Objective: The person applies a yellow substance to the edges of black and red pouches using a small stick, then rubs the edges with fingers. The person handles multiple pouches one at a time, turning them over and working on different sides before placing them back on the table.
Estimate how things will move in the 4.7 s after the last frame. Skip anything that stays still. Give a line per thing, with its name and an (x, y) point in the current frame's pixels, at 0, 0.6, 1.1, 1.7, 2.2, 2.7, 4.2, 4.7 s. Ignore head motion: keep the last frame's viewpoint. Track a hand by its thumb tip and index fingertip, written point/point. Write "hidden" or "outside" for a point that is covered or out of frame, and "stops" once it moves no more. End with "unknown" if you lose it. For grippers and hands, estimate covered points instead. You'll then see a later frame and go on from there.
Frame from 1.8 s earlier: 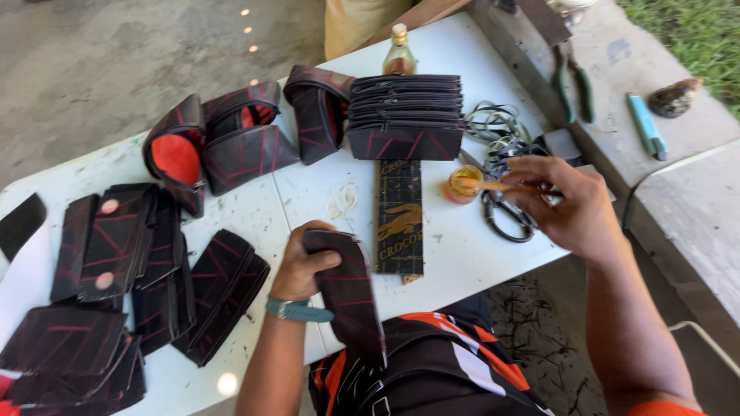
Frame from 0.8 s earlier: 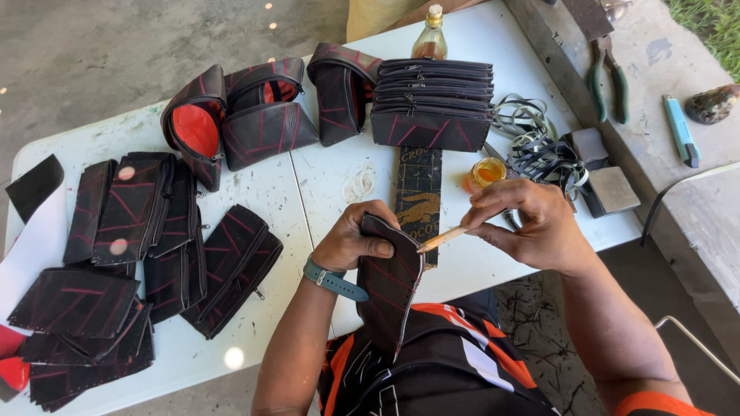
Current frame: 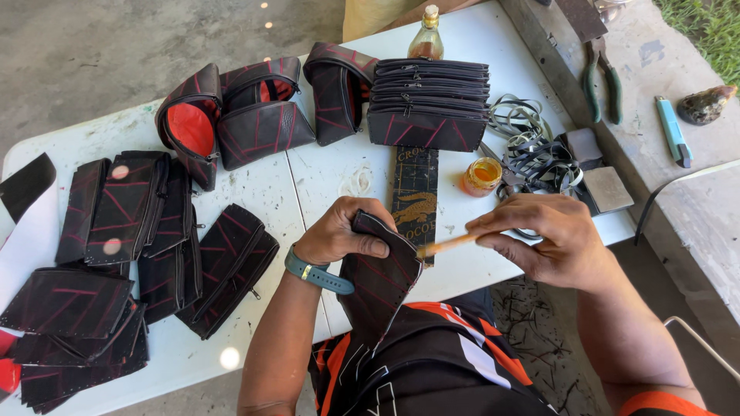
black pouch with red lines: (380, 277) (358, 267) (354, 269) (376, 270) (386, 272) (384, 223) (381, 218) (344, 232)
small orange wooden stick: (459, 242) (514, 176) (505, 196) (494, 220) (465, 233) (440, 206) (436, 202) (488, 187)
left hand: (386, 255)/(390, 235) (358, 254)/(355, 238) (355, 262)/(353, 240) (379, 249)/(382, 228) (392, 255)/(394, 234) (376, 212)/(364, 210) (379, 217)/(368, 217) (341, 234)/(330, 223)
right hand: (482, 243)/(491, 226) (518, 179)/(522, 167) (498, 159)/(490, 147) (511, 218)/(535, 197) (487, 230)/(513, 213) (445, 220)/(474, 204) (447, 212)/(460, 200) (508, 159)/(516, 141)

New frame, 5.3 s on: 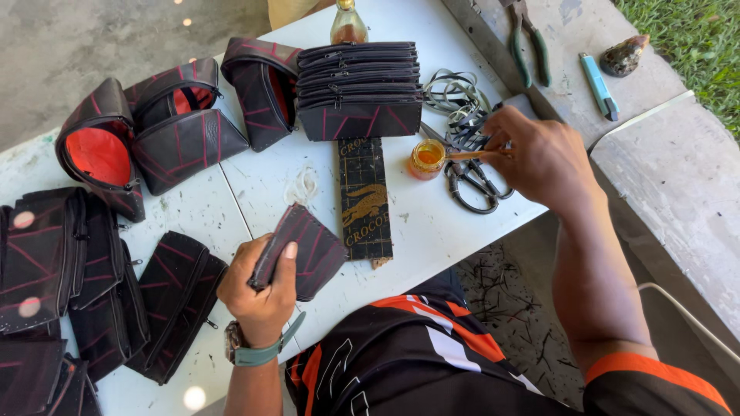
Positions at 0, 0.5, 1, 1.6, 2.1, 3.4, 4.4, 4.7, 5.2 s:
black pouch with red lines: (302, 252) (322, 246) (334, 247) (339, 244) (337, 241) (344, 238) (331, 296) (330, 299) (326, 281)
small orange wooden stick: (476, 155) (474, 158) (472, 162) (394, 210) (386, 214) (418, 199) (400, 236) (398, 243) (415, 255)
left hand: (292, 243)/(270, 238) (313, 240)/(296, 232) (315, 239)/(300, 237) (329, 232)/(312, 233) (328, 228)/(314, 226) (331, 233)/(318, 230) (327, 275)/(325, 247) (330, 279)/(328, 253) (334, 278)/(332, 256)
right hand: (487, 149)/(494, 128) (428, 131)/(428, 128) (475, 170)/(505, 152) (402, 223)/(418, 225) (401, 218)/(408, 218) (437, 209)/(474, 190) (418, 239)/(438, 200) (420, 232)/(438, 213) (440, 247)/(446, 226)

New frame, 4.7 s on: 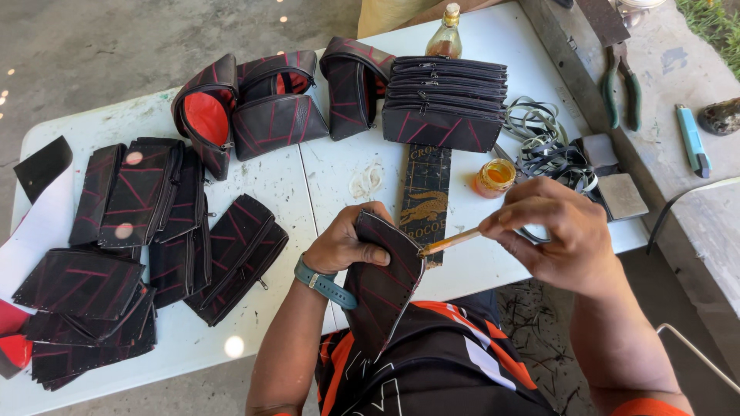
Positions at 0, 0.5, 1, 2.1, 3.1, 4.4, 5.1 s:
black pouch with red lines: (384, 280) (384, 262) (384, 255) (379, 262) (362, 243) (343, 192) (334, 179)
small orange wooden stick: (465, 237) (479, 252) (495, 258) (482, 230) (520, 190) (458, 216) (445, 242)
left hand: (388, 261)/(390, 237) (393, 261)/(393, 240) (389, 255)/(389, 236) (383, 257)/(381, 241) (367, 238)/(359, 223) (364, 229)/(355, 202) (366, 226)/(359, 198)
right hand: (487, 231)/(512, 215) (503, 249)/(516, 229) (524, 244)/(521, 224) (499, 230)/(522, 198) (540, 196)/(555, 167) (463, 228)/(487, 205) (462, 246)/(467, 217)

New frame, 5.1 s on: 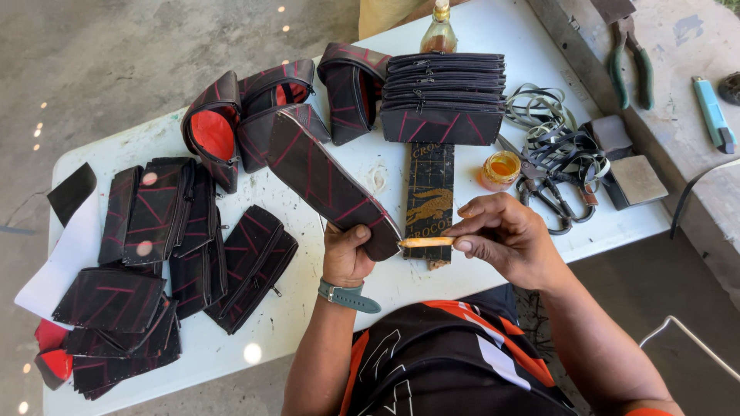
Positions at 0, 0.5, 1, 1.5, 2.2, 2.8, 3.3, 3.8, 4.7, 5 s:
black pouch with red lines: (332, 185) (325, 181) (331, 184) (306, 182) (347, 190) (364, 189) (360, 183) (344, 178) (345, 178) (349, 182)
small orange wooden stick: (445, 242) (451, 246) (447, 238) (523, 161) (537, 174) (468, 204) (463, 233) (457, 243) (461, 258) (456, 239)
left hand: (367, 230)/(358, 202) (361, 226)/(349, 197) (366, 228)/(353, 196) (337, 227)/(327, 199) (365, 215)/(362, 198) (381, 217)/(375, 195) (380, 225)/(376, 200) (373, 223)/(369, 197) (376, 226)/(370, 198) (376, 228)/(375, 202)
right hand: (463, 245)/(466, 215) (477, 241)/(468, 213) (461, 242)/(466, 218) (524, 154)/(532, 139) (548, 172)/(555, 156) (477, 211)/(505, 199) (479, 236)/(513, 211) (479, 245)/(497, 220) (484, 254)/(489, 235) (471, 245)/(486, 226)

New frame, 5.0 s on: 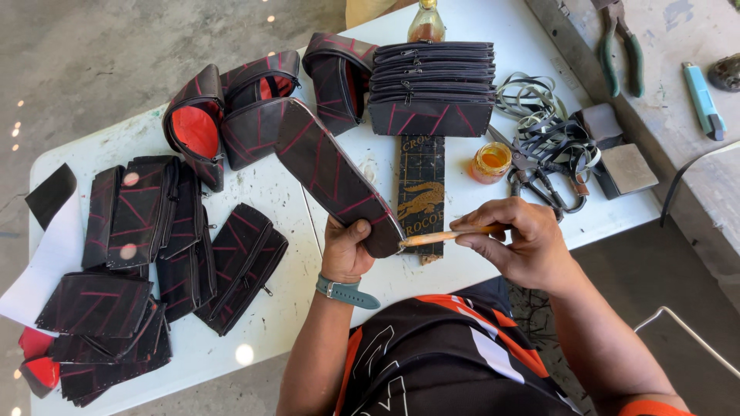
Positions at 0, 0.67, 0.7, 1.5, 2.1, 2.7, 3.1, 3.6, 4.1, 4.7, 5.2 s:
black pouch with red lines: (338, 179) (351, 185) (352, 186) (350, 188) (350, 186) (369, 210) (375, 240) (358, 218) (375, 231) (364, 213) (331, 220)
small orange wooden stick: (449, 236) (444, 235) (444, 235) (441, 232) (443, 240) (485, 227) (501, 234) (465, 245) (450, 202) (569, 145) (506, 190)
left hand: (367, 226)/(365, 199) (371, 225)/(367, 199) (370, 225)/(367, 199) (369, 222)/(364, 200) (370, 226)/(367, 201) (370, 238)/(371, 216) (372, 250)/(374, 240) (363, 232)/(368, 199) (379, 242)/(386, 208) (358, 233)/(360, 198) (324, 228)/(308, 205)
right hand: (464, 241)/(478, 221) (459, 239)/(485, 224) (456, 239)/(483, 226) (454, 233)/(478, 228) (461, 244)/(482, 225) (501, 229)/(526, 207) (518, 230)/(545, 201) (481, 242)/(497, 215) (455, 212)/(480, 189) (580, 155)/(611, 128) (504, 198)/(515, 148)

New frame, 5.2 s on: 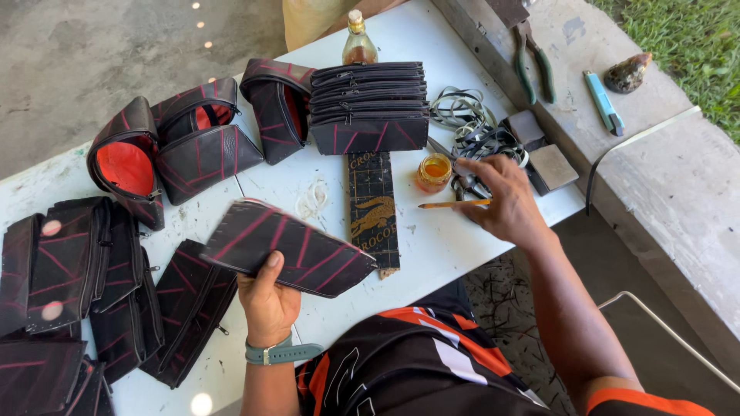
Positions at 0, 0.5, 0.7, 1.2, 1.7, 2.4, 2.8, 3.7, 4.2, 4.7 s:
black pouch with red lines: (289, 248) (303, 243) (312, 241) (353, 241) (353, 242) (350, 239) (349, 248) (353, 245) (352, 248) (354, 241)
left hand: (283, 257)/(264, 235) (303, 245)/(295, 233) (315, 242)/(307, 228) (348, 244)/(345, 221) stops
right hand: (457, 209)/(462, 161) (439, 208)/(441, 176) (455, 206)/(451, 170) (419, 300)/(384, 213) (401, 305)/(363, 253) (397, 274)/(363, 234) (401, 289)/(370, 218) (385, 309)/(356, 292) (402, 255)/(377, 219) (390, 278)/(355, 255)

